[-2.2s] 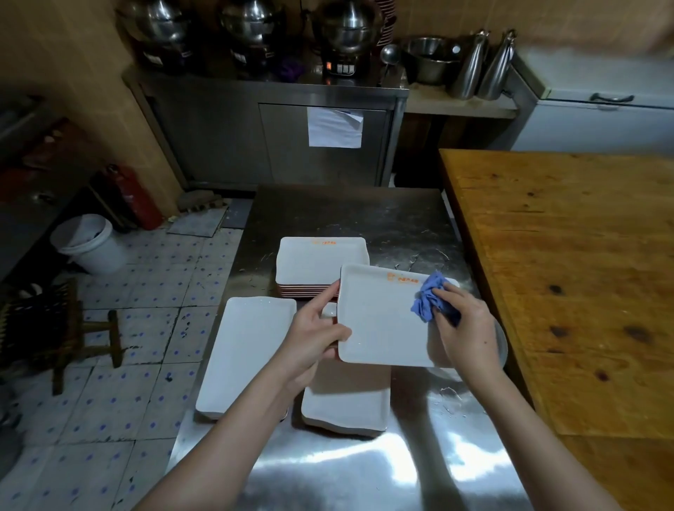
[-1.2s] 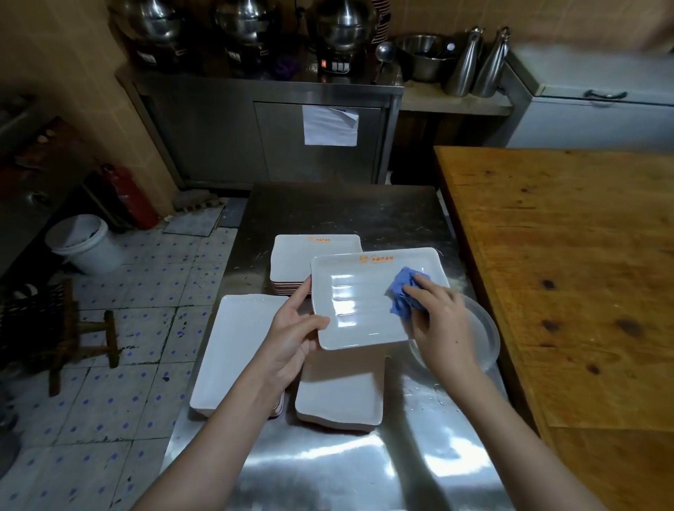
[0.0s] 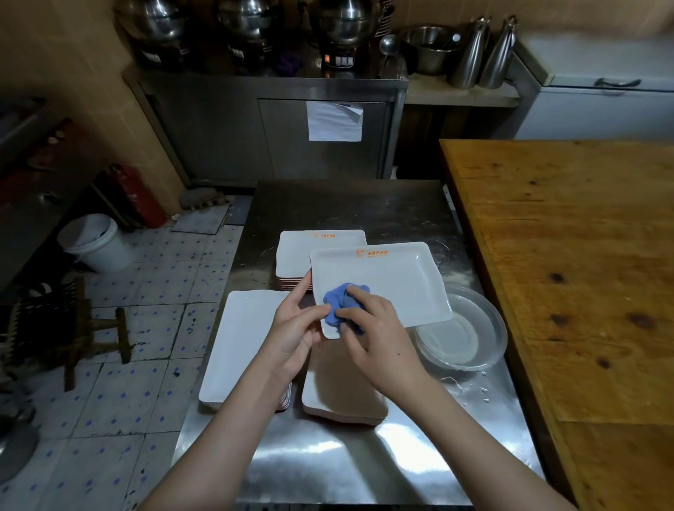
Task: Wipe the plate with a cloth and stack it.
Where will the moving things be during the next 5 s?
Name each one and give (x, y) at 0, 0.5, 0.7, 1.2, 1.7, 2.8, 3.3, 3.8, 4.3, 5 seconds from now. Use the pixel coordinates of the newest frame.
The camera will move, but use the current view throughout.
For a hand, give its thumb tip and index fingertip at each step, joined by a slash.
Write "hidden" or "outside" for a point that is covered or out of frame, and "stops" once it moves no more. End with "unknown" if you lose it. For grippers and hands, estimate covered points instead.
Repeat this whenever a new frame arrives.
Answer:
white rectangular plate with orange logo: (380, 289) (367, 285) (368, 287) (376, 290) (378, 296) (371, 298) (363, 296) (363, 294) (337, 263) (322, 251)
blue cloth: (343, 305) (404, 293) (391, 296) (380, 302) (371, 310) (330, 282) (382, 275) (354, 277) (366, 255) (370, 254)
left hand: (334, 310)/(325, 270) (323, 306)/(309, 267) (322, 306)/(309, 268) (328, 307)/(314, 269) (329, 313)/(322, 271) (319, 319)/(312, 277) (317, 317)/(306, 275) (315, 311)/(307, 272) (298, 270)/(288, 245) (284, 248)/(278, 234)
right hand: (346, 326)/(337, 314) (416, 315)/(407, 300) (399, 317)/(391, 296) (380, 320)/(379, 307) (360, 326)/(359, 305) (331, 301)/(326, 276) (376, 294)/(376, 271) (364, 305)/(354, 281) (383, 287)/(368, 265) (382, 280)/(372, 264)

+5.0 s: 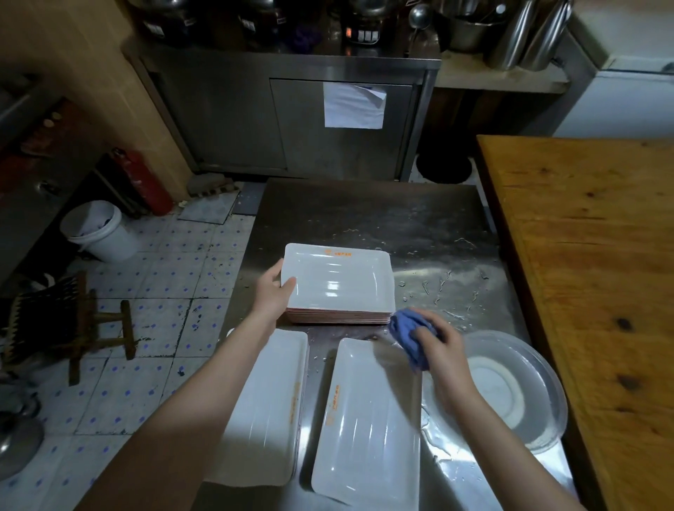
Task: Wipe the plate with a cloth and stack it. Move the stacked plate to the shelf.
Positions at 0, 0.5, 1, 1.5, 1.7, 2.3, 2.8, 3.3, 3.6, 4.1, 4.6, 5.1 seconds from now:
blue cloth: (411, 333) (475, 373) (515, 408) (525, 447) (524, 478) outside outside outside outside outside hidden hidden
stack of white rectangular red-edged plates: (370, 424) (370, 424) (370, 424) (370, 424) (370, 424) (370, 423) (369, 417) (375, 418) (383, 395) (336, 321) (36, 284) outside
left hand: (294, 278)/(287, 259) (314, 299)/(318, 283) (335, 382)/(345, 369) (324, 404)/(335, 389) (327, 407)/(336, 393) (335, 418)/(336, 388) (343, 406)/(334, 383) (350, 413)/(349, 399) (358, 400)/(347, 382) (287, 339)/(298, 320) outside outside
right hand: (414, 333)/(402, 314) (441, 366)/(457, 360) (476, 365)/(505, 406) (479, 387)/(507, 430) (485, 416)/(500, 452) (448, 471)/(443, 450) (393, 436)/(415, 405) (404, 431)/(407, 407) (417, 405)/(428, 375) (369, 321)/(386, 284) (62, 283)/(107, 232) outside

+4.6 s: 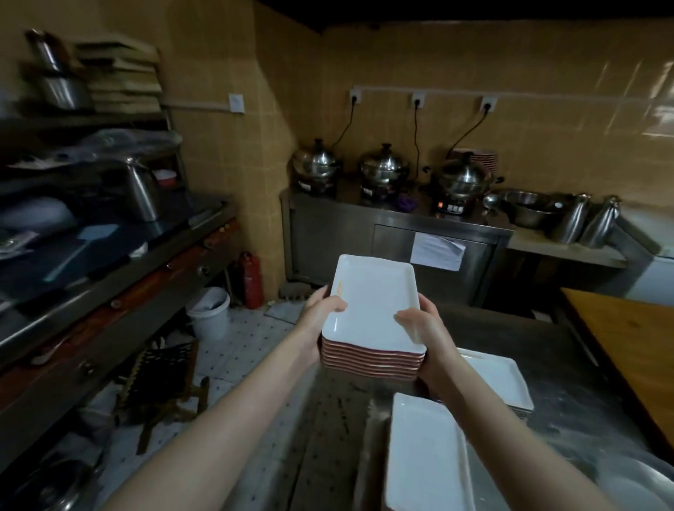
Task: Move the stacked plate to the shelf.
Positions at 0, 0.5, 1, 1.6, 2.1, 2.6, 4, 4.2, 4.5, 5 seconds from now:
stack of white rectangular red-edged plates: (374, 313) (281, 253) (289, 200) (340, 171) (406, 171) (482, 183) outside outside outside outside
left hand: (343, 309)/(344, 292) (257, 251)/(259, 234) (271, 196)/(272, 188) (328, 167)/(330, 162) (393, 163)/(401, 160) (468, 174)/(477, 171) outside outside outside outside
right hand: (393, 314)/(404, 294) (295, 255)/(316, 236) (299, 201)/(314, 191) (347, 170)/(357, 164) (407, 168)/(419, 165) (481, 179)/(492, 176) outside outside outside outside

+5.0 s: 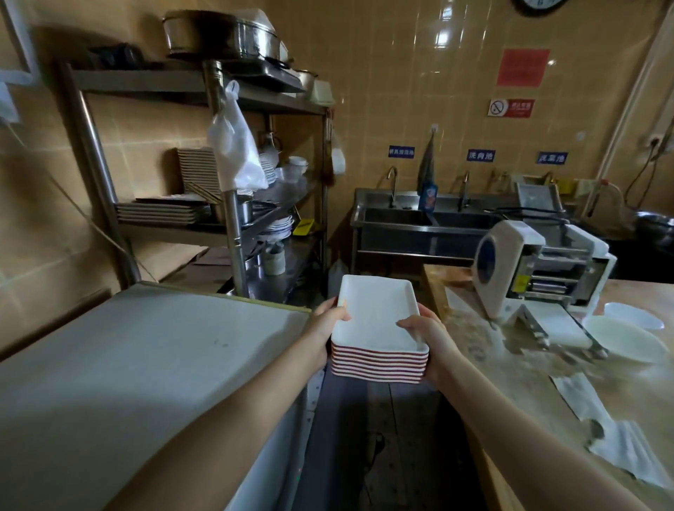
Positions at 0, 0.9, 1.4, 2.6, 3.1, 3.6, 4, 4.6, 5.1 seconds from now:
stack of white rectangular red-edged plates: (379, 326) (351, 210) (322, 189) (261, 182) (270, 175) (268, 176) (254, 175) (258, 173) (260, 175)
left hand: (347, 322)/(347, 300) (335, 211)/(333, 207) (309, 190)/(310, 186) (252, 181)/(242, 182) (275, 181)/(262, 177) (272, 183)/(272, 179) (258, 183)/(254, 180) (264, 191)/(255, 178) (272, 189)/(263, 184)
right hand: (394, 322)/(405, 306) (357, 206)/(358, 202) (330, 187)/(325, 183) (266, 180)/(257, 176) (278, 179)/(271, 172) (276, 188)/(270, 181) (263, 185)/(258, 181) (269, 186)/(261, 173) (276, 181)/(269, 178)

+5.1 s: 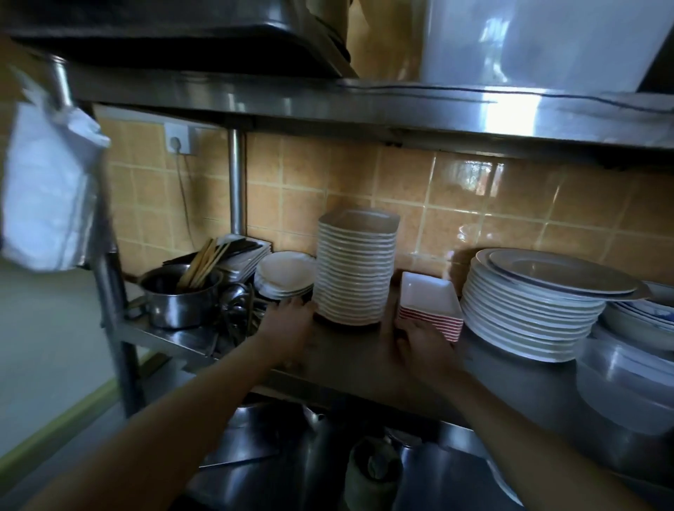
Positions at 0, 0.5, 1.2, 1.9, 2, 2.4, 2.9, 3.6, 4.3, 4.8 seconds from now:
left hand: (308, 329)/(310, 308) (98, 350)/(111, 321) outside outside outside outside outside outside outside outside
right hand: (401, 336)/(393, 317) (232, 326)/(228, 309) outside outside outside outside outside outside outside outside

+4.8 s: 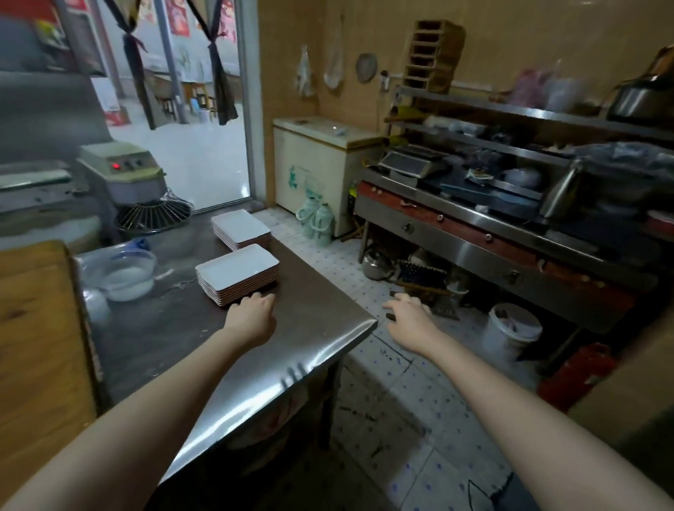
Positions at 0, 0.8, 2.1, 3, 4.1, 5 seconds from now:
white rectangular plate with orange logo: (237, 267) (237, 267) (246, 270) (251, 272) (145, 387) hidden
stack of white rectangular red-edged plates: (238, 274) (238, 274) (247, 278) (252, 280) (150, 398) hidden
left hand: (269, 314)/(270, 302) (250, 283)/(245, 279) (238, 287)/(218, 281) (246, 279)/(223, 272) (168, 413)/(92, 435) unknown
right hand: (391, 316)/(383, 300) (313, 253)/(304, 248) (266, 257)/(261, 256) (262, 270)/(254, 258) (183, 355)/(128, 348) unknown

